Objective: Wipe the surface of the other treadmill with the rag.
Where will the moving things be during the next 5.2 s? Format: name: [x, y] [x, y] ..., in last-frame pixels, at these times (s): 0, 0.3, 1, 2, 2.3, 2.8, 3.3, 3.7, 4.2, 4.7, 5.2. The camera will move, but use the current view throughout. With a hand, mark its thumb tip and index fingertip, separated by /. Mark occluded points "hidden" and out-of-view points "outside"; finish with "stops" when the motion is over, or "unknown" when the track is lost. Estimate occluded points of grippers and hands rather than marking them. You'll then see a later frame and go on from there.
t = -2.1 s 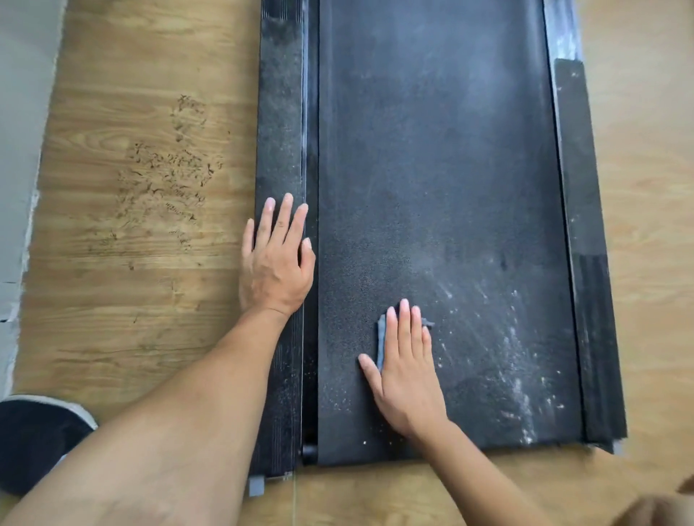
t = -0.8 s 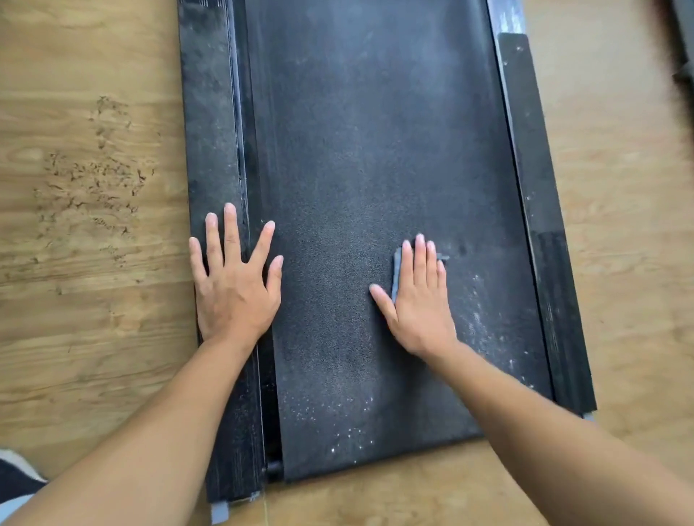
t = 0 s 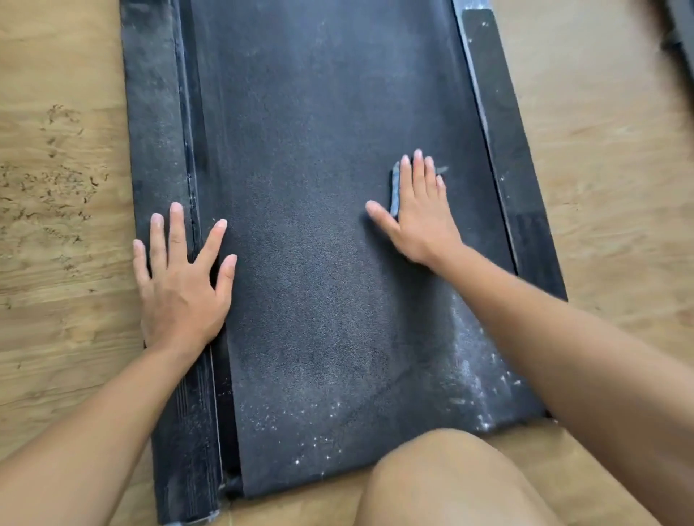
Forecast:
blue striped rag: [414, 189] [458, 340] [467, 252] [479, 308] [477, 295] [504, 339] [446, 218] [448, 217] [431, 254] [285, 231] [272, 249]
left hand: [226, 254]/[213, 219] [230, 256]/[217, 219] [226, 252]/[212, 215] [229, 254]/[215, 216] [226, 257]/[212, 221] [260, 321]/[207, 268] [255, 324]/[204, 271] [231, 310]/[205, 271] [229, 311]/[204, 273] [232, 312]/[205, 273] [207, 346]/[173, 304]
right hand: [371, 206]/[412, 164] [413, 363]/[441, 303] [422, 268]/[453, 219] [441, 337]/[461, 280] [434, 317]/[457, 266] [468, 365]/[487, 318] [406, 236]/[435, 192] [402, 234]/[438, 186] [424, 241]/[426, 228] [286, 214]/[292, 204] [266, 260]/[269, 228]

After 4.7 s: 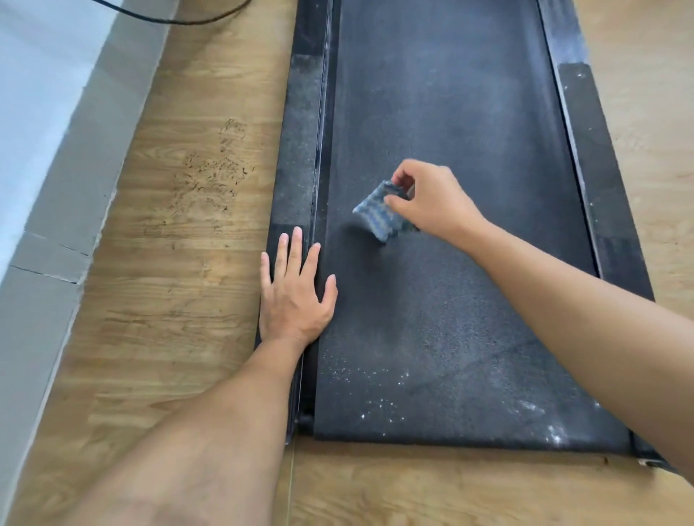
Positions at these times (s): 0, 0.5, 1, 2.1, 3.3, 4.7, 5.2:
blue striped rag: [386, 212] [369, 231] [353, 211] [347, 313] [345, 295] [347, 247] [363, 332]
left hand: [328, 276]/[312, 243] [305, 298]/[287, 259] [289, 295]/[287, 259] stops
right hand: [391, 197]/[396, 191] [364, 238]/[369, 214] [311, 224]/[339, 191] [351, 310]/[341, 300] [359, 332]/[341, 292] [316, 287]/[341, 234] [309, 363]/[354, 316]

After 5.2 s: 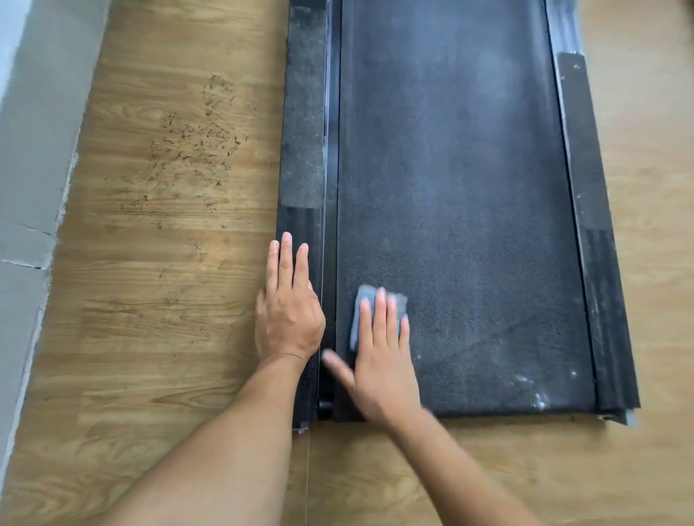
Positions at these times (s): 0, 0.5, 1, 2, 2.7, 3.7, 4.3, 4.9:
blue striped rag: [378, 318] [376, 233] [413, 366] [399, 194] [449, 229] [513, 368] [535, 375] [565, 380]
left hand: [305, 284]/[300, 245] [304, 284]/[301, 245] [305, 285]/[301, 247] [340, 284]/[326, 253] [341, 285]/[334, 254] [339, 294]/[354, 261] stops
right hand: [328, 350]/[367, 302] [350, 240]/[367, 206] [366, 386]/[397, 343] [361, 219]/[381, 176] [402, 237]/[437, 201] [463, 388]/[491, 336] [492, 396]/[518, 346] [523, 398]/[547, 352]

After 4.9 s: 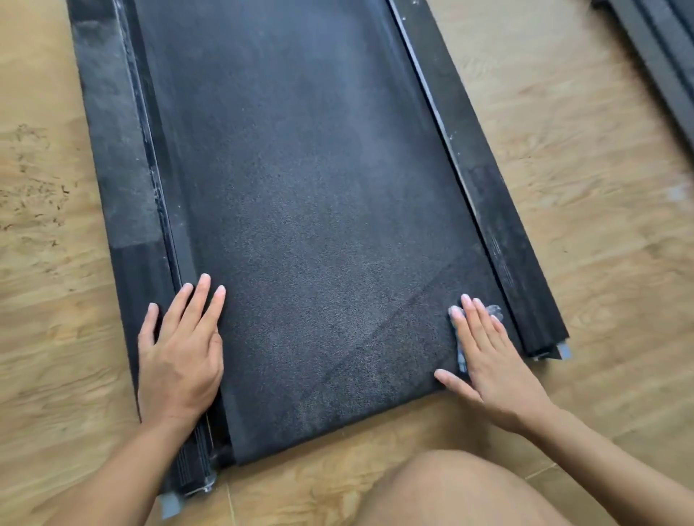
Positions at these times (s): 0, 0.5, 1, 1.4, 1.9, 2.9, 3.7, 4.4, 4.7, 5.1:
blue striped rag: [478, 337] [451, 237] [434, 197] [466, 280] [465, 293] [436, 197] [410, 175] [447, 286] [420, 188] [488, 330]
right hand: [439, 371]/[457, 312] [411, 262]/[437, 212] [390, 220]/[419, 171] [427, 329]/[457, 266] [485, 307]/[470, 303] [437, 212]/[423, 179] [369, 188]/[394, 148] [407, 302]/[427, 256] [394, 203]/[404, 166] [451, 363]/[468, 307]

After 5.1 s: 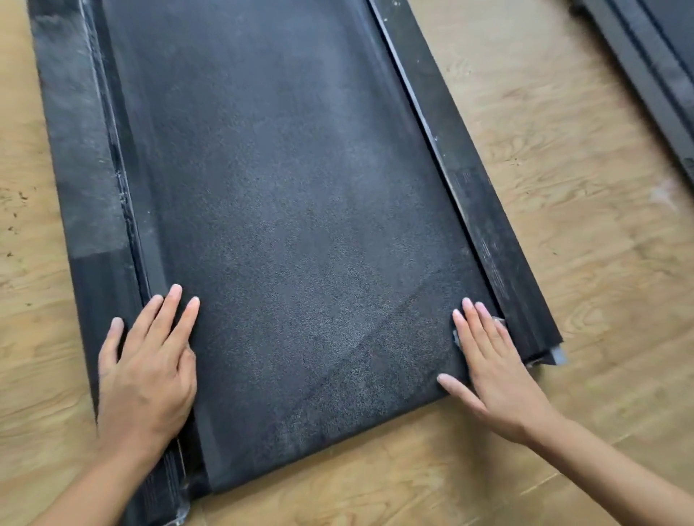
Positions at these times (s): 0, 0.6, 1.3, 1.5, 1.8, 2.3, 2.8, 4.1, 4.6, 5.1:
blue striped rag: [479, 337] [463, 325] [423, 384] [381, 282] [316, 343] [330, 419] [230, 383] [227, 419] [222, 426] [190, 412]
left hand: [179, 345]/[188, 302] [178, 343]/[187, 301] [178, 347]/[186, 301] [175, 347]/[184, 301] [178, 348]/[192, 302] [191, 362]/[189, 300] [224, 464]/[218, 427] [233, 458]/[223, 400] [199, 404]/[189, 404] [167, 382]/[138, 392]
right hand: [442, 374]/[458, 314] [422, 360]/[442, 293] [381, 449]/[397, 368] [337, 324]/[358, 259] [275, 402]/[289, 322] [326, 397]/[313, 380] [262, 371]/[246, 360] [258, 430]/[256, 385] [244, 423]/[244, 395] [235, 415]/[237, 365]

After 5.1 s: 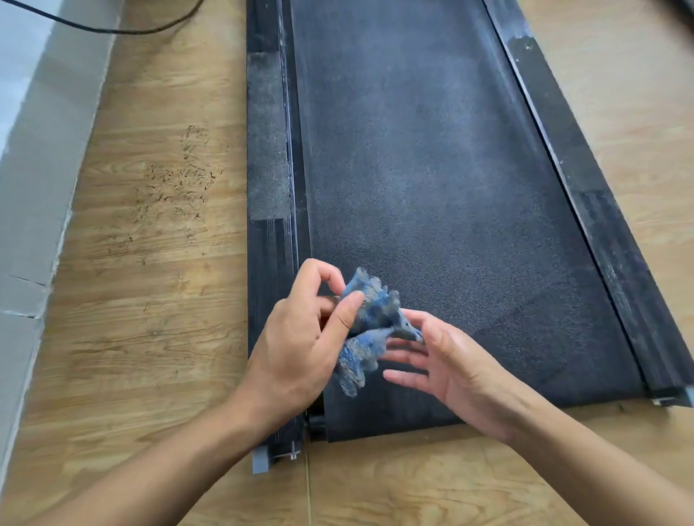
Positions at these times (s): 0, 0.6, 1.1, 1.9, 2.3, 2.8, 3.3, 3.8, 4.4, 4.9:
blue striped rag: [367, 329] [345, 361] [343, 382] [384, 362] [492, 210] [518, 172] [355, 190] [375, 217] [420, 236] [573, 264]
left hand: [364, 294]/[340, 298] [312, 299]/[308, 318] [308, 329]/[319, 319] [370, 339]/[366, 338] [324, 271]/[317, 258] [320, 278]/[292, 247] [290, 281]/[281, 247] [268, 277]/[266, 245] [265, 283]/[268, 253] [283, 278]/[279, 260]
right hand: [418, 329]/[381, 316] [357, 381]/[354, 366] [355, 384]/[356, 373] [397, 337]/[391, 303] [489, 208]/[511, 208] [480, 175]/[512, 151] [343, 206]/[337, 177] [341, 242]/[359, 199] [376, 256]/[404, 217] [535, 256]/[577, 240]

